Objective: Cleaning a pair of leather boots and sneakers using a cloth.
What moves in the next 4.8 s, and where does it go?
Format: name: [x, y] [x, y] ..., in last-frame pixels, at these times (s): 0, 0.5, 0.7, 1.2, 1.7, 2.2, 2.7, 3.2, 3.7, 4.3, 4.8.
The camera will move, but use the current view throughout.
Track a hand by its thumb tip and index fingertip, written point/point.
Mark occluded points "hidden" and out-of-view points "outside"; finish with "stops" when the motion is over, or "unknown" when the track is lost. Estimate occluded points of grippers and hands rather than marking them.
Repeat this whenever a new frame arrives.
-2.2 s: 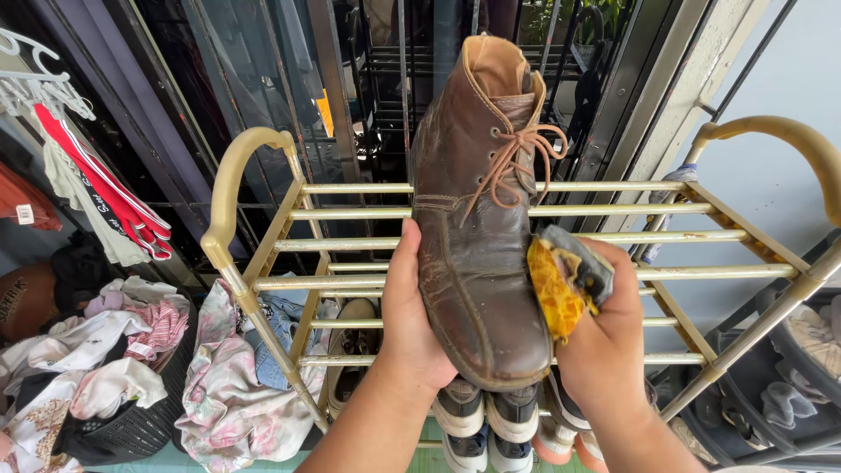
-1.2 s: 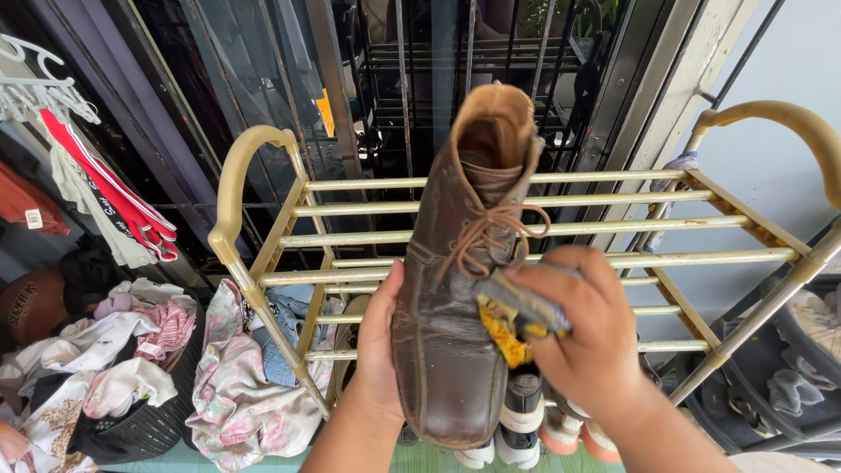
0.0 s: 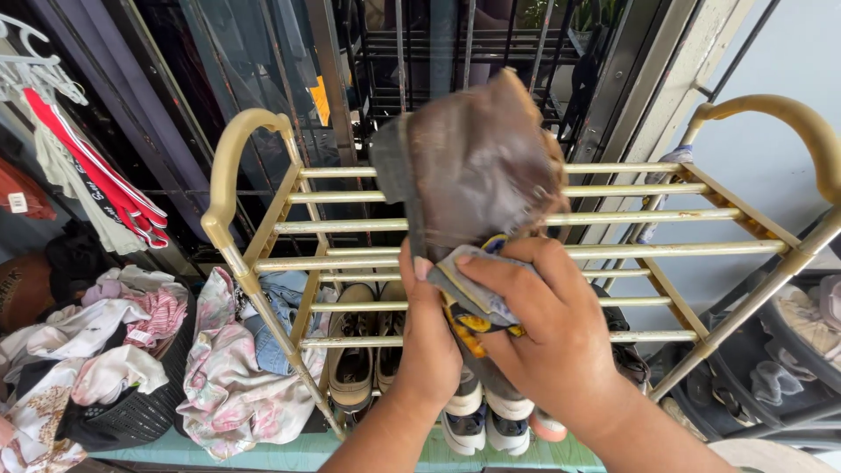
brown leather ankle boot: [473, 204] [425, 230] [418, 222] [435, 201] [488, 241] [475, 224] [469, 216] [475, 223] [477, 222] [459, 209] [438, 229]
yellow and grey patterned cloth: [473, 289] [546, 343] [544, 334] [600, 278] [648, 249] [645, 191] [517, 280] [529, 278] [510, 291] [492, 250] [467, 202]
left hand: [413, 263]/[432, 222] [366, 243]/[429, 215] [378, 261]/[435, 226] [332, 218]/[393, 172] [399, 278]/[391, 199] [430, 280]/[418, 223] [447, 269]/[425, 219] [458, 278]/[433, 221] [459, 280]/[427, 211] [457, 286]/[423, 213] [458, 298]/[425, 210]
right hand: [484, 323]/[469, 263] [546, 337]/[568, 311] [551, 304]/[542, 281] [590, 274]/[564, 256] [649, 248]/[617, 218] [630, 193]/[652, 168] [528, 313]/[521, 262] [522, 299]/[543, 256] [516, 320]/[520, 272] [518, 273]/[495, 220] [485, 228]/[474, 161]

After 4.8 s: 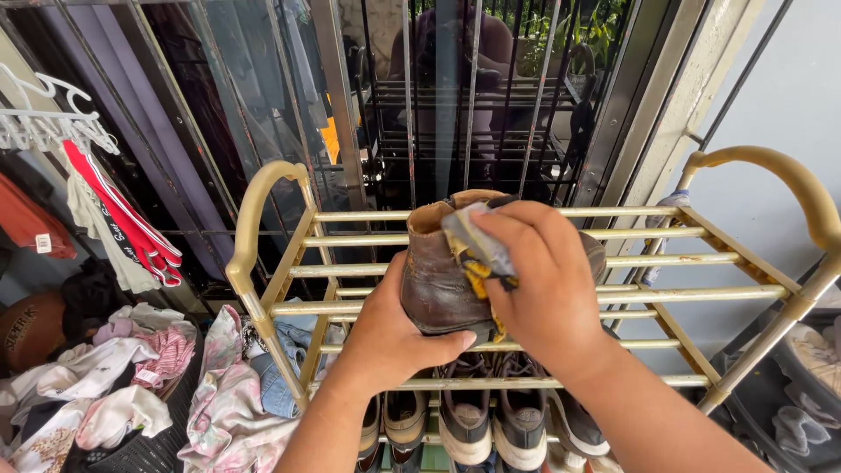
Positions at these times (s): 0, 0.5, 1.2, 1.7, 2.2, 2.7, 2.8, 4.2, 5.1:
brown leather ankle boot: [449, 273] [501, 247] [491, 255] [488, 249] [484, 267] [478, 264] [479, 263] [524, 288] [482, 274]
yellow and grey patterned cloth: [477, 250] [398, 305] [452, 354] [457, 354] [587, 274] [521, 293] [507, 309] hidden [570, 307]
left hand: [470, 341]/[436, 254] [451, 347]/[411, 250] [455, 274]/[446, 250] [452, 270]/[439, 260] [448, 282]/[439, 257] [462, 301]/[439, 282] [459, 308]/[442, 284] [438, 268]/[364, 212] [396, 308]/[374, 261]
right hand: [494, 273]/[483, 214] [431, 339]/[390, 288] [467, 380]/[457, 335] [486, 369]/[488, 319] [591, 283]/[602, 254] [524, 313]/[526, 267] [515, 324]/[519, 277] [636, 326]/[591, 294] [572, 315]/[586, 273]

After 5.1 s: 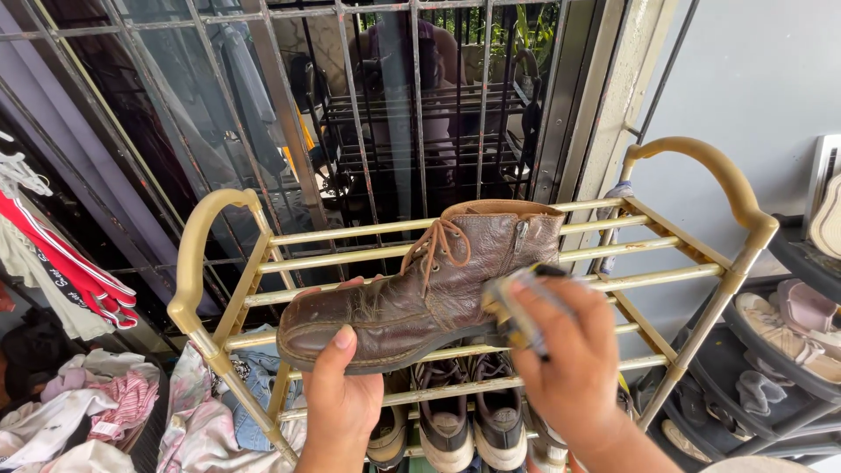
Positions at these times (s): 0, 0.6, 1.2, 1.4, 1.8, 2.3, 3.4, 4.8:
brown leather ankle boot: [434, 286] [431, 280] [441, 271] [421, 281] [388, 293] [375, 290] [503, 314] [657, 374]
yellow and grey patterned cloth: [518, 310] [479, 313] [404, 370] [472, 301] [560, 254] [542, 260] hidden [778, 421]
left hand: [348, 331]/[323, 284] [364, 326]/[331, 285] [344, 355]/[335, 298] [325, 345]/[319, 303] [267, 361]/[274, 310] [242, 368]/[257, 317] [337, 341]/[385, 306] outside/[625, 369]
right hand: [523, 317]/[528, 276] [494, 339]/[484, 298] [423, 391]/[399, 345] [489, 334]/[475, 289] [565, 261]/[591, 227] [564, 280]/[574, 212] [658, 297]/[626, 258] [715, 462]/[755, 390]

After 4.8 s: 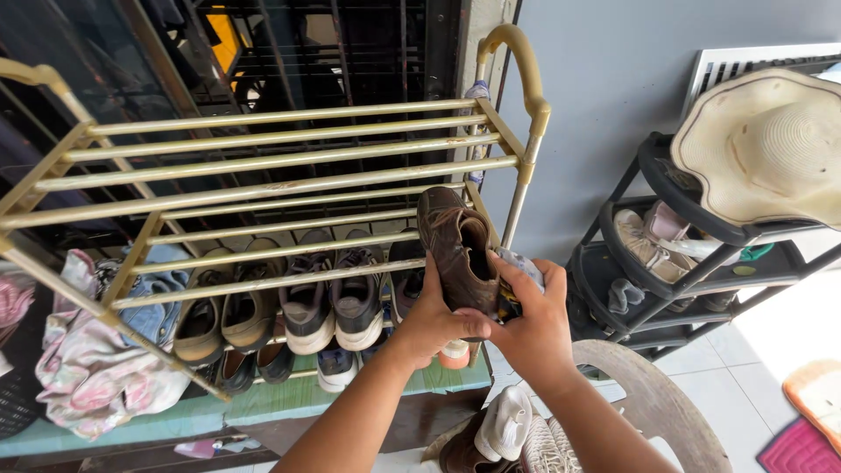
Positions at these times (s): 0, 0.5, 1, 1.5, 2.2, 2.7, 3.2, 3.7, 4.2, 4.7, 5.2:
brown leather ankle boot: [457, 252] [456, 228] [463, 205] [459, 210] [463, 215] stops
yellow and grey patterned cloth: [515, 279] [522, 265] [545, 270] [530, 271] [525, 284] [528, 290] [609, 385] outside outside outside outside
left hand: [488, 329]/[435, 250] [490, 282]/[425, 212] [489, 253]/[426, 193] [488, 257]/[432, 202] [482, 264]/[440, 200] [476, 270]/[438, 202] [452, 262]/[434, 220] [536, 395]/[568, 385] outside outside outside
right hand: [466, 314]/[502, 254] [515, 273]/[518, 231] [546, 264]/[556, 235] [534, 266]/[543, 240] [530, 279]/[548, 255] [532, 291]/[554, 273] [613, 391]/[653, 370] outside outside outside outside

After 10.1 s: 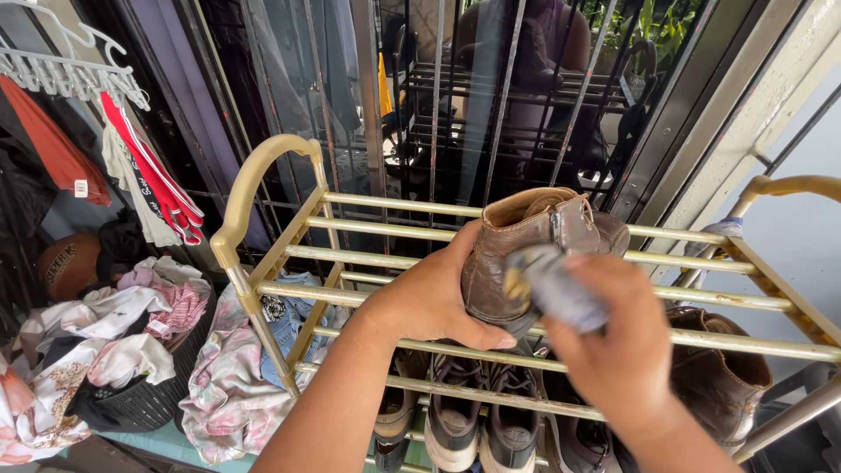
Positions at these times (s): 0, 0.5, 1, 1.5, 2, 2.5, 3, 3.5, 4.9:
yellow and grey patterned cloth: [552, 286] [545, 303] [562, 273] [497, 323] [507, 324] [538, 295] [538, 247] [583, 243] [561, 249]
brown leather ankle boot: [532, 250] [535, 258] [521, 261] [542, 242] [537, 243] [529, 248] [509, 265] [512, 262] [512, 259]
right hand: [536, 315]/[554, 282] [527, 334]/[543, 293] [553, 283]/[575, 247] [490, 339]/[494, 307] [499, 346]/[494, 313] [517, 321]/[524, 284] [527, 258]/[541, 225] [560, 263]/[602, 219] [539, 253]/[580, 222]

